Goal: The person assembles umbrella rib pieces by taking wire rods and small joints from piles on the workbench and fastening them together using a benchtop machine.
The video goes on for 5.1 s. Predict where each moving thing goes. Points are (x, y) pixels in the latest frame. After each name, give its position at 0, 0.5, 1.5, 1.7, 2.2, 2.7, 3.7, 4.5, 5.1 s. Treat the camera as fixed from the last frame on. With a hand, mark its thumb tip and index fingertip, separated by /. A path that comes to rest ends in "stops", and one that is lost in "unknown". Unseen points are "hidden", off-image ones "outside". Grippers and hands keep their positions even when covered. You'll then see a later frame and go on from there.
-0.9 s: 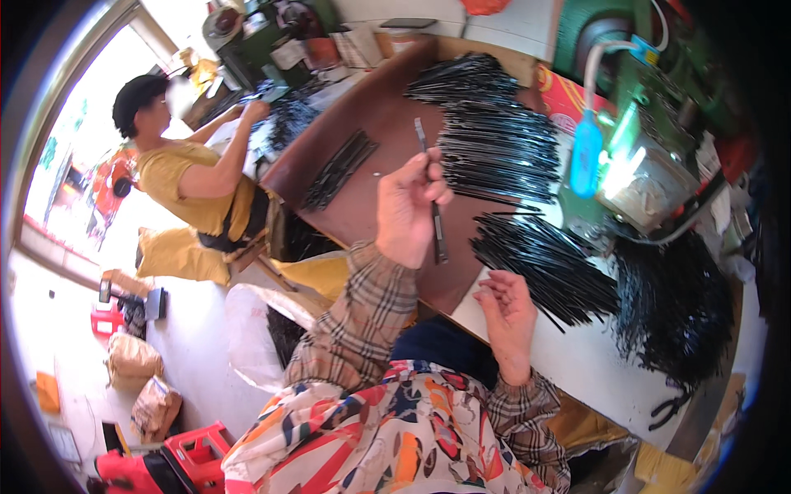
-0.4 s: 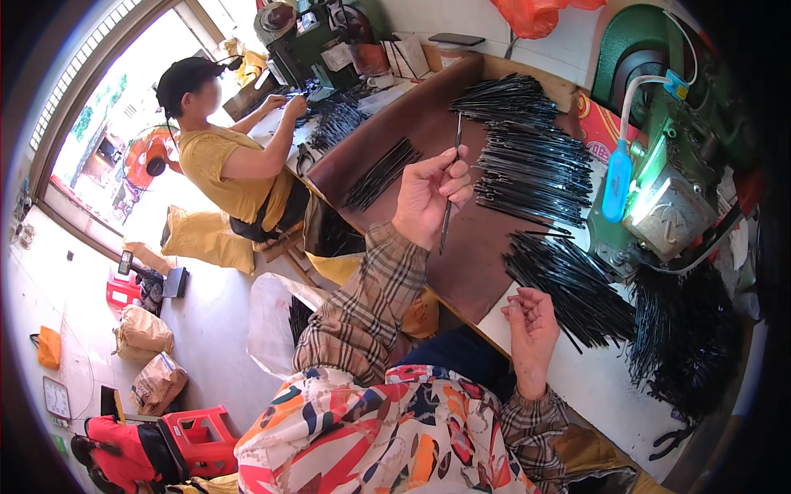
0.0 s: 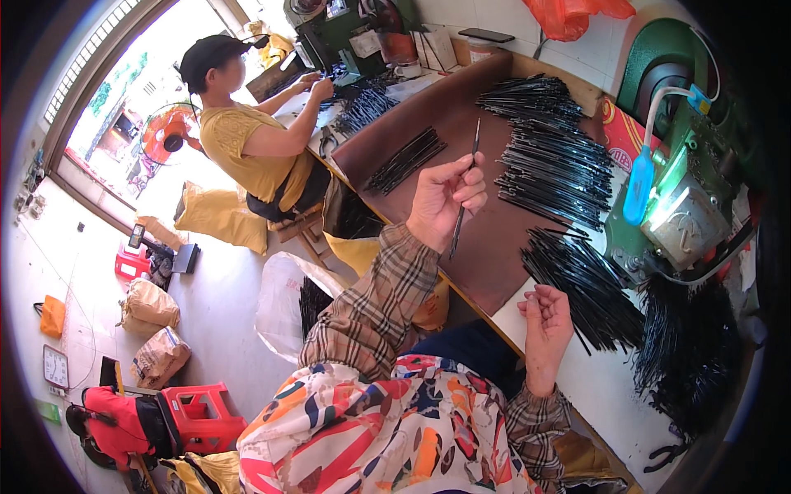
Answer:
black hinged umbrella rib: (466, 189) (554, 284) (539, 286) (543, 291) (544, 300) (586, 302) (595, 292) (609, 281) (600, 284)
thin black wire rod: hidden hidden hidden hidden hidden hidden (582, 326) (598, 322) (594, 325)
left hand: (463, 158)/(476, 159) (543, 235)/(548, 236) (565, 254)/(574, 240) (563, 262)/(572, 249) (564, 278)/(573, 264) (608, 283)/(610, 272) (608, 282)/(619, 271) (625, 274)/(634, 265) (595, 293)/(597, 295)
right hand: (531, 301)/(536, 290) (538, 301)/(561, 282) (607, 386)/(619, 379) (648, 422)/(657, 415) (642, 414)/(648, 408) (631, 311)/(640, 296) (616, 283)/(612, 282) (633, 271)/(626, 273) (631, 268)/(626, 274)

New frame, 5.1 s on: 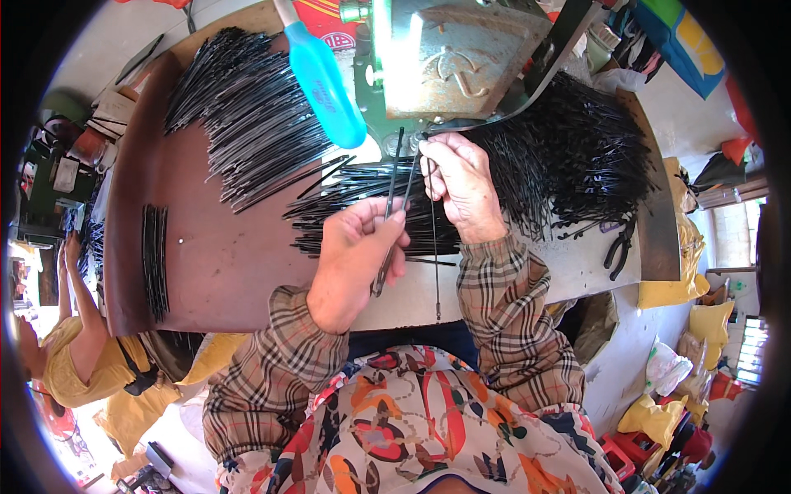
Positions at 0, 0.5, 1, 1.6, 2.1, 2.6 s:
black hinged umbrella rib: (392, 220) (388, 216) (392, 205) (393, 208) (257, 228) (172, 247)
thin black wire rod: (434, 230) (413, 223) (417, 217) (422, 218) hidden hidden
black umbrella rib: (421, 261) (421, 261) (421, 261) (421, 261) (421, 261) (398, 258)
left hand: (402, 214)/(408, 206) (405, 215)/(411, 211) (410, 205)/(417, 200) (414, 200)/(425, 200) (192, 239)/(183, 223) (348, 266)/(347, 258)
right hand: (425, 142)/(424, 151) (422, 150)/(417, 154) (423, 143)/(421, 145) (417, 141)/(417, 149) (424, 154)/(409, 154) (451, 263)/(458, 252)

